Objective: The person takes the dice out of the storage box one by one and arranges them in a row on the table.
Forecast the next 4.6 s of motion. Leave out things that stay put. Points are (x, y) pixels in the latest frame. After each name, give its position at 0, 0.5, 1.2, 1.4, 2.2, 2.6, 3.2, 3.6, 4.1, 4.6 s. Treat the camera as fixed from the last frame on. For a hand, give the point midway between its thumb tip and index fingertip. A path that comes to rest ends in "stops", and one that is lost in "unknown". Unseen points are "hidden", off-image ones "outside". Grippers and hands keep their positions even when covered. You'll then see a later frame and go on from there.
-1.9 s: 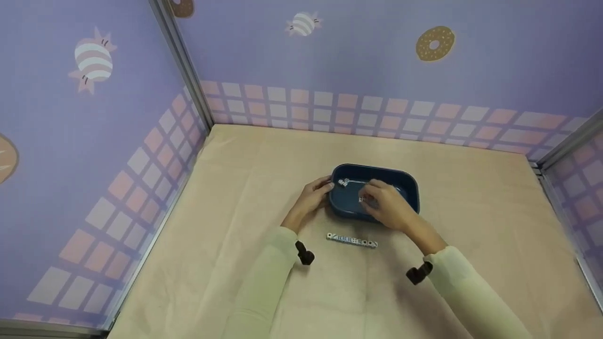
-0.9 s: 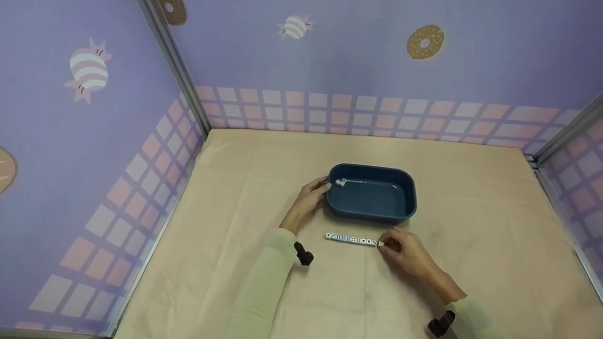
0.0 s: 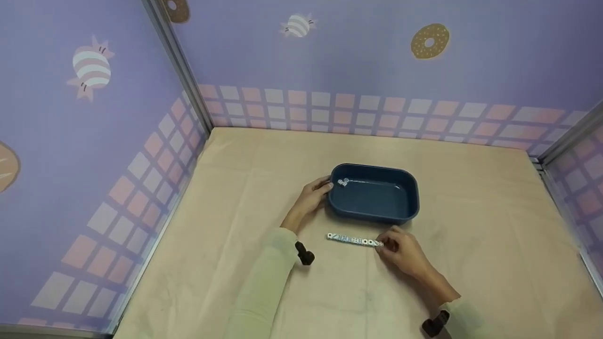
right hand: (373, 242) (373, 242) (372, 241) (373, 242) (372, 240) (373, 228) (350, 181) (341, 181) (343, 187) (342, 188)

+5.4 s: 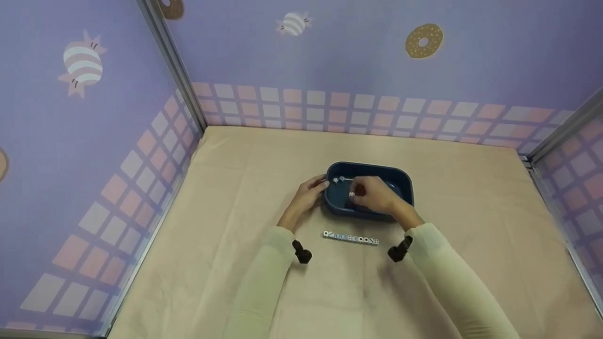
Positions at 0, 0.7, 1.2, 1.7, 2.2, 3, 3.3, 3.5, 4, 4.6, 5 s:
small white die: (351, 194) (382, 238) stops
right hand: (348, 193) (378, 236) (376, 240) (374, 240) (374, 240) (371, 209) (356, 187) (345, 178) (335, 169) (334, 177) (333, 181)

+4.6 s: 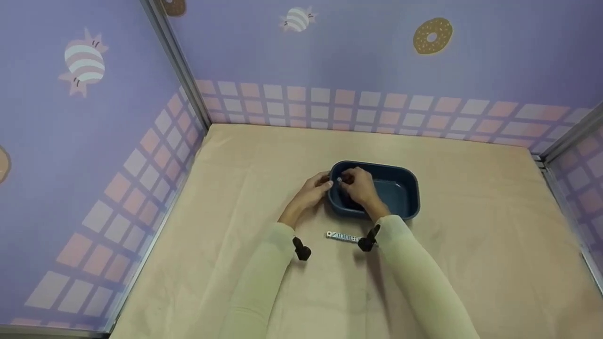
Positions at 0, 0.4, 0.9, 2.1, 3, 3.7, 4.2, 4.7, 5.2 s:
small white die: (339, 179) (339, 183) (340, 180) (393, 229) (391, 244) stops
right hand: (338, 176) (337, 180) (337, 177) (390, 226) (385, 241) (383, 241) (383, 241) (382, 219) (357, 182)

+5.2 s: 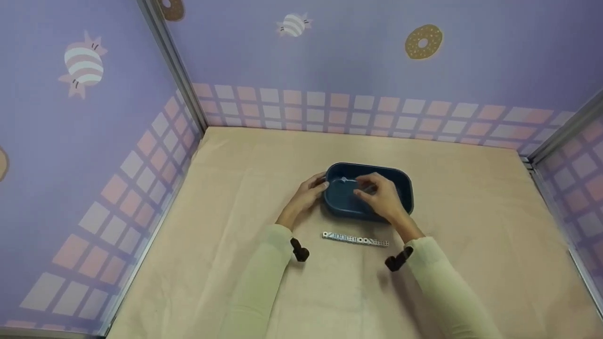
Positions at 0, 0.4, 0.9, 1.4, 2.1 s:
small white die: (344, 179) (344, 179) (344, 182) (345, 187) (361, 188)
right hand: (352, 183) (341, 174) (339, 177) (342, 183) (358, 184)

